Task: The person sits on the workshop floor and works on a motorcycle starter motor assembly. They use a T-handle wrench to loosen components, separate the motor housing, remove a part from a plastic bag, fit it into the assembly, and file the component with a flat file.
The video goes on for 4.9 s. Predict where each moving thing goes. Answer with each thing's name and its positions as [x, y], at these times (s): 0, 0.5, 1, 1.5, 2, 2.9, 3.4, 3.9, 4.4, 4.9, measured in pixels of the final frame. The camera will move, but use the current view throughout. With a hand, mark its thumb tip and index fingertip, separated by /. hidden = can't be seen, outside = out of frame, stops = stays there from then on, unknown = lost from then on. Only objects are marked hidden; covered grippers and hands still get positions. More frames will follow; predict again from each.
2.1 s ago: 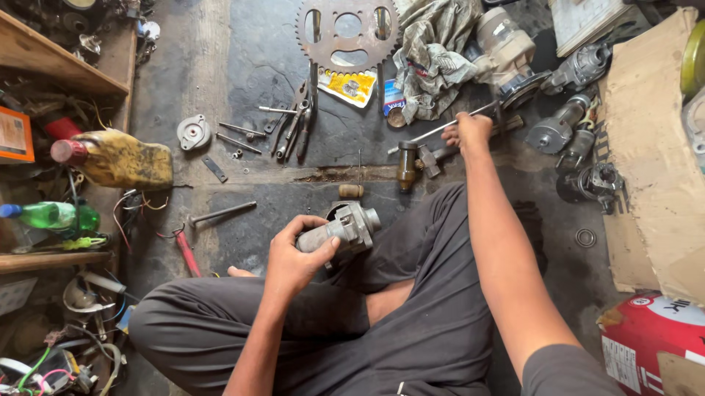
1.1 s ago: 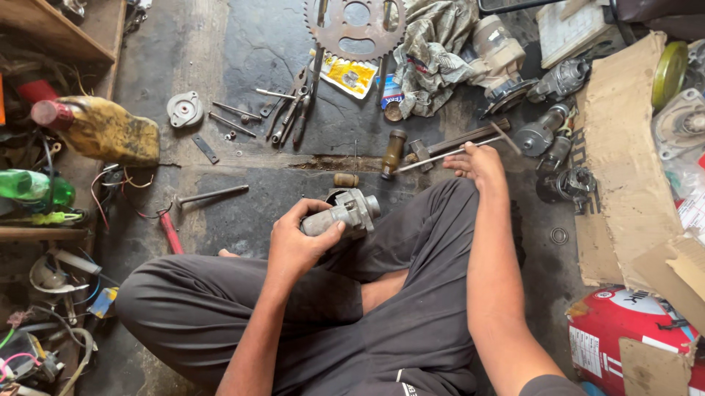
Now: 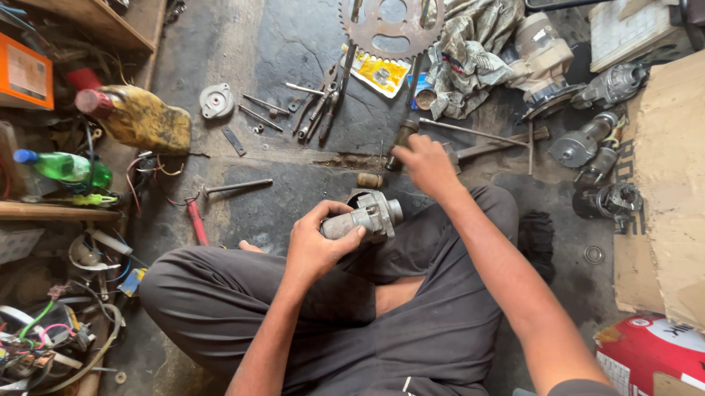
grey metal starter motor assembly: [366, 219] [360, 211] [356, 210] [352, 203] [343, 209] [338, 220] [337, 224] [338, 224] [337, 225] [332, 221]
long T-handle wrench: [479, 133] [479, 133] [479, 133] [479, 133] [479, 133] [471, 169] [418, 190] [421, 189] [417, 192] [415, 186]
small brown oil bottle: [401, 145] [381, 150] [385, 105] [372, 103] stops
left hand: [360, 231]/[348, 214] [354, 225]/[343, 207] [350, 222]/[339, 206] [344, 216]/[334, 199] [337, 222]/[327, 205] [332, 229]/[322, 215] stops
right hand: [411, 162]/[398, 149] [395, 157]/[381, 141] [387, 112]/[396, 91] [446, 86]/[452, 75] [466, 103]/[483, 93] [489, 166]/[489, 155] [443, 187]/[443, 173] [444, 184]/[443, 175] [453, 182]/[443, 167] [443, 174]/[437, 175]

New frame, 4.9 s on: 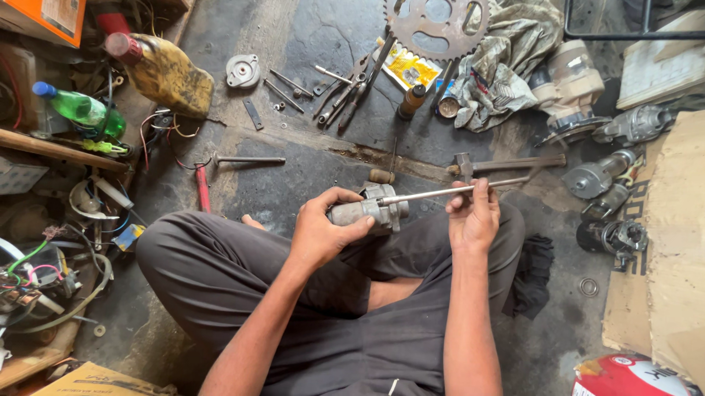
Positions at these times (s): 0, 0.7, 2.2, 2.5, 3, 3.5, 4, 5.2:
left hand: [369, 222]/[358, 202] [375, 235]/[360, 207] [373, 230]/[355, 202] [374, 231]/[356, 203] [374, 233]/[355, 201] [385, 242]/[372, 197] [376, 240]/[383, 192] [372, 242]/[381, 197]
right hand: [485, 182]/[477, 182] [479, 193]/[474, 180] [482, 181]/[480, 179] [488, 195]/[485, 174] [486, 195]/[485, 176] [484, 192]/[484, 171] [475, 186]/[486, 167] [553, 279]/[554, 269]

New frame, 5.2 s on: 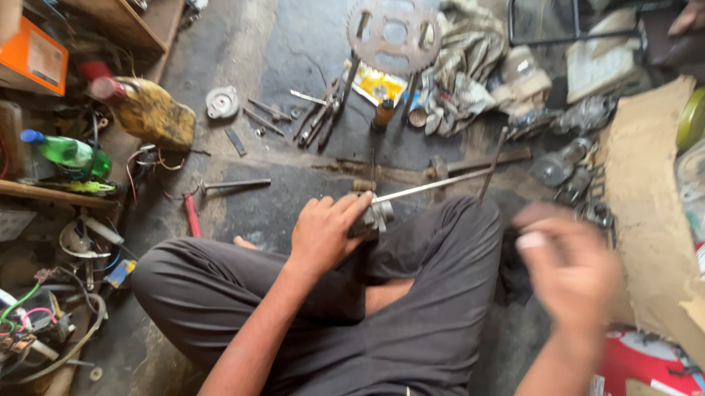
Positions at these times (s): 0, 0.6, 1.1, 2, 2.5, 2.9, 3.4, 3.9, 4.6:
grey metal starter motor assembly: [368, 216] [369, 218] [369, 206] [372, 210] [369, 215] [369, 212] [368, 212] [367, 212] [381, 203]
long T-handle wrench: [436, 184] [433, 186] [432, 173] [442, 190] [445, 207] [449, 198] [448, 201] [445, 207] [447, 214]
left hand: [366, 239]/[369, 194] [367, 239]/[370, 195] [362, 226]/[370, 186] [366, 234]/[377, 191] [364, 236]/[363, 197] [363, 236]/[361, 195] [361, 235]/[358, 202] [359, 238]/[361, 199] [371, 200]/[373, 189]

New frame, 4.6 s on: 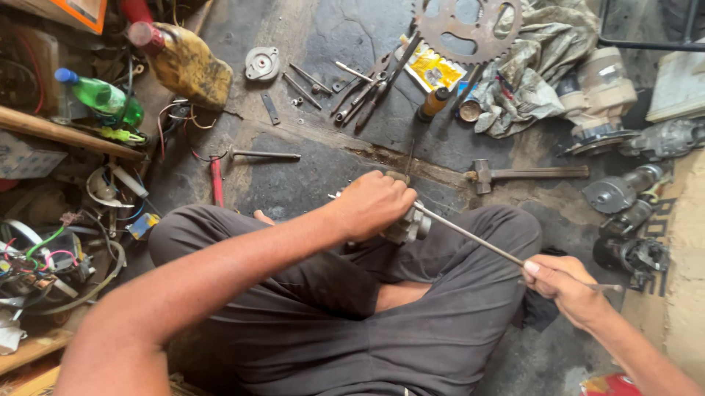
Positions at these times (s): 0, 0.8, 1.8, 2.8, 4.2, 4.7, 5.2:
grey metal starter motor assembly: [402, 221] [406, 223] [410, 224] [391, 196] [416, 222] [399, 204] [403, 218]
long T-handle wrench: [474, 238] [485, 244] [484, 237] [501, 234] [497, 262] [491, 265] [484, 259]
left hand: [391, 215]/[395, 204] [396, 239]/[399, 205] [395, 245]/[409, 202] [404, 227]/[439, 190] [406, 242]/[447, 205] [402, 232]/[437, 212] [398, 231]/[446, 203]
right hand: [532, 265]/[529, 279] [541, 277]/[544, 266] [529, 262]/[539, 253] [532, 253]/[536, 254] [533, 290]/[541, 284] [539, 286]/[538, 301] [534, 287]/[534, 302]

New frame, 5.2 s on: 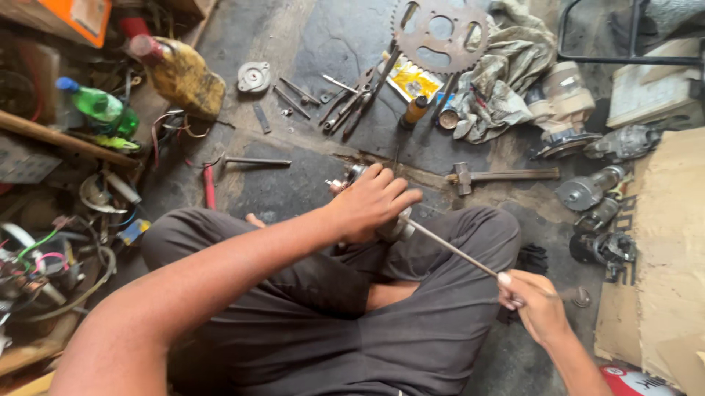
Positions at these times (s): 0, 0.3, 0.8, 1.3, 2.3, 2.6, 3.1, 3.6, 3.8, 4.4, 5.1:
grey metal starter motor assembly: [377, 211] [381, 215] [382, 215] [383, 213] [380, 216] [380, 214] [367, 207] [353, 207] [355, 204] [399, 228] [388, 219]
long T-handle wrench: [457, 251] [457, 254] [460, 257] [464, 252] [464, 242] [485, 246] [548, 281] [549, 272] stops
left hand: [373, 224]/[417, 194] [372, 231]/[425, 185] [371, 233]/[424, 185] [374, 227]/[420, 194] [375, 235]/[405, 198] [374, 236]/[403, 195] [386, 220]/[399, 198] [401, 252]/[406, 219] [401, 306]/[407, 288] [362, 249]/[356, 226] [371, 253]/[383, 194]
right hand: [506, 277]/[507, 292] [502, 293]/[509, 296] [505, 289]/[516, 291] [499, 278]/[508, 273] [515, 258]/[517, 267] [588, 277]/[558, 276] [559, 310]/[600, 340] [331, 217]/[351, 186] [335, 209]/[356, 187] [413, 252]/[429, 231] [452, 273]/[466, 254]

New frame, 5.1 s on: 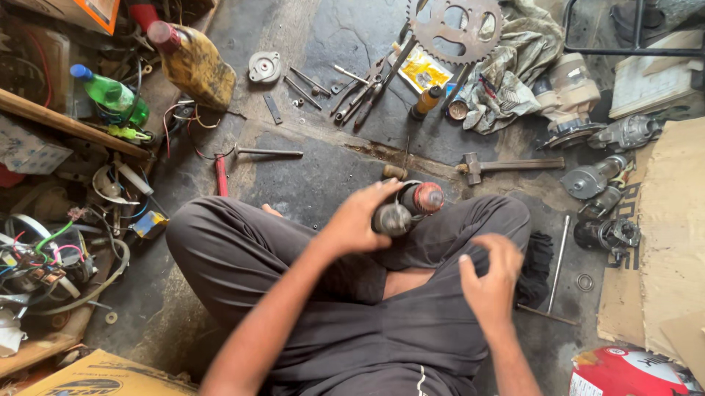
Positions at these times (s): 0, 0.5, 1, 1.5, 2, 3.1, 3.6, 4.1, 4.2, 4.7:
grey metal starter motor assembly: [403, 208] [401, 204] [404, 204] [404, 203] [404, 203] [411, 208] [420, 209] [426, 211] [425, 211] [420, 216]
left hand: [388, 241]/[399, 183] [397, 231]/[397, 183] [396, 231]/[395, 180] [370, 216]/[370, 177] [364, 217]/[359, 181] [402, 221]/[401, 192] [407, 220]/[404, 191] [409, 224]/[406, 188] [409, 227]/[406, 184] [299, 127]/[288, 112]
right hand: [465, 259]/[479, 241] [478, 244]/[510, 227] [523, 236]/[531, 242] [501, 206]/[539, 206] [504, 201]/[530, 204] [511, 187]/[525, 196] [512, 188]/[534, 189] [530, 186]/[538, 196] [538, 187]/[544, 198] [514, 190]/[515, 196]

